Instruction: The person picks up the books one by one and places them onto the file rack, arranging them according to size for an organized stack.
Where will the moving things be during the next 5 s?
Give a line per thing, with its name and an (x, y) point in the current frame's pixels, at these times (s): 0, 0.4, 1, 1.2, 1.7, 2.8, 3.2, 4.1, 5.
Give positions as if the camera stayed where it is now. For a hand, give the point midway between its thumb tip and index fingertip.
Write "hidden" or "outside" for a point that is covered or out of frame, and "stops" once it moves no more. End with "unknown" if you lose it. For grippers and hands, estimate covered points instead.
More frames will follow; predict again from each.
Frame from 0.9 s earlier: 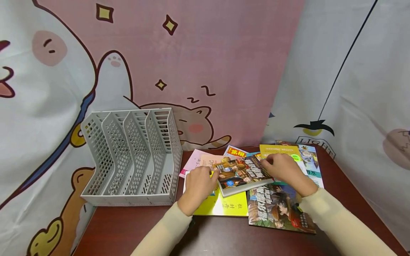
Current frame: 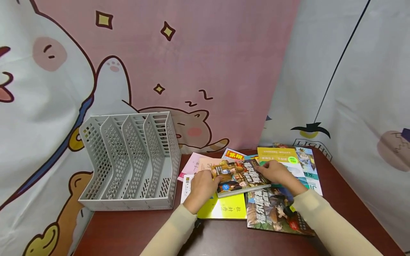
small dark Sherlock Holmes book: (241, 176) (239, 172) (235, 162) (231, 168) (230, 172) (232, 182) (234, 183) (227, 157) (229, 159)
left hand: (220, 181) (220, 179) (216, 166) (216, 169) (216, 171) (222, 178) (224, 176) (218, 160) (221, 165)
right hand: (263, 172) (261, 163) (261, 154) (256, 159) (255, 161) (251, 161) (249, 160) (243, 161) (243, 165)

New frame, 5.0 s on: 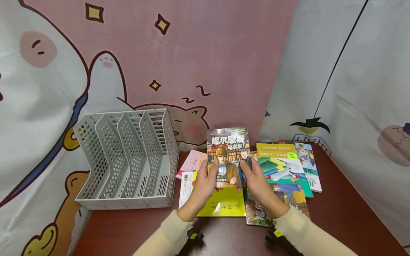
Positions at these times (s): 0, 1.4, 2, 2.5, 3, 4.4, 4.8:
small dark Sherlock Holmes book: (228, 157) (214, 168) (196, 161) (168, 152) (155, 151) (143, 137) (152, 138)
left hand: (220, 163) (210, 145) (189, 145) (159, 136) (143, 136) (133, 128) (149, 126)
right hand: (242, 163) (230, 167) (219, 160) (198, 168) (173, 171) (170, 174) (170, 174)

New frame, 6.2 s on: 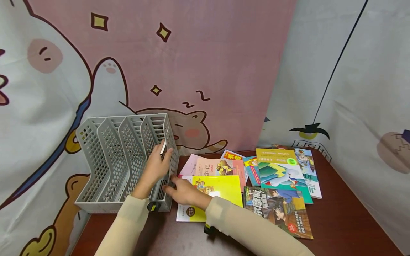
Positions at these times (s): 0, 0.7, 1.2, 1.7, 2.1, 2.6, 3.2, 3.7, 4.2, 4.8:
yellow book with lion illustration: (211, 196) (211, 196) (211, 196) (211, 196) (211, 196) (211, 197) (212, 191) (214, 175) (223, 172) (230, 176)
left hand: (168, 143) (168, 139) (174, 136) (190, 163) (192, 177) (192, 183) (189, 179) (188, 164) (196, 159) (202, 166)
right hand: (168, 181) (174, 180) (200, 167) (230, 170) (239, 180) (244, 187) (242, 179) (244, 160) (247, 153) (245, 153)

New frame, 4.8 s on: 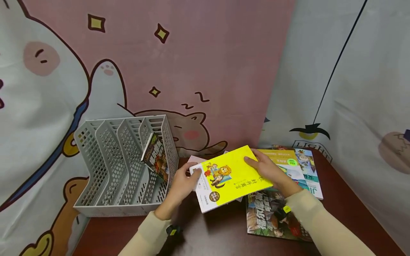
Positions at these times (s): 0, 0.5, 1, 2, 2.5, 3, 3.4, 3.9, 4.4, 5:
yellow book with lion illustration: (230, 178) (226, 192) (221, 176) (216, 160) (217, 164) (211, 172) (206, 172) (196, 168) (169, 164) (149, 166)
left hand: (201, 167) (219, 182) (212, 171) (208, 162) (203, 158) (197, 147) (196, 149) (190, 151) (160, 149) (138, 152)
right hand: (245, 154) (230, 159) (237, 144) (229, 160) (230, 162) (226, 167) (220, 169) (215, 175) (207, 182) (178, 189)

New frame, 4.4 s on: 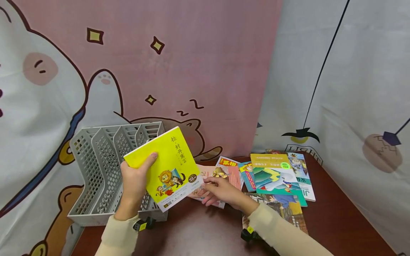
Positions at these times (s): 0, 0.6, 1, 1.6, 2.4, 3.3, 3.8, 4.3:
yellow book with lion illustration: (165, 169) (145, 170) (137, 171) (117, 176) (91, 172) (93, 160) (77, 156) (61, 152)
left hand: (156, 153) (135, 157) (125, 157) (100, 164) (72, 159) (76, 150) unknown
right hand: (203, 186) (174, 193) (160, 194) (164, 195) stops

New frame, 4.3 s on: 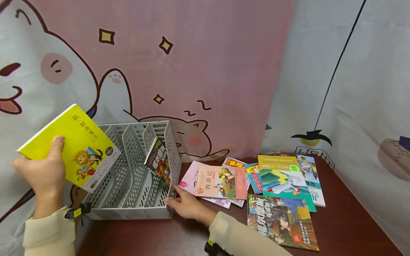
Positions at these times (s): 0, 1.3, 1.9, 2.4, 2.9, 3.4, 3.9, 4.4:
yellow book with lion illustration: (73, 148) (118, 163) (122, 165) (121, 163) (114, 161) stops
left hand: (52, 139) (119, 159) (124, 161) (124, 144) (165, 152) (199, 163) (202, 174) (202, 182)
right hand: (170, 193) (169, 194) (169, 194) (182, 192) (219, 176) (244, 169) (245, 179) (245, 180)

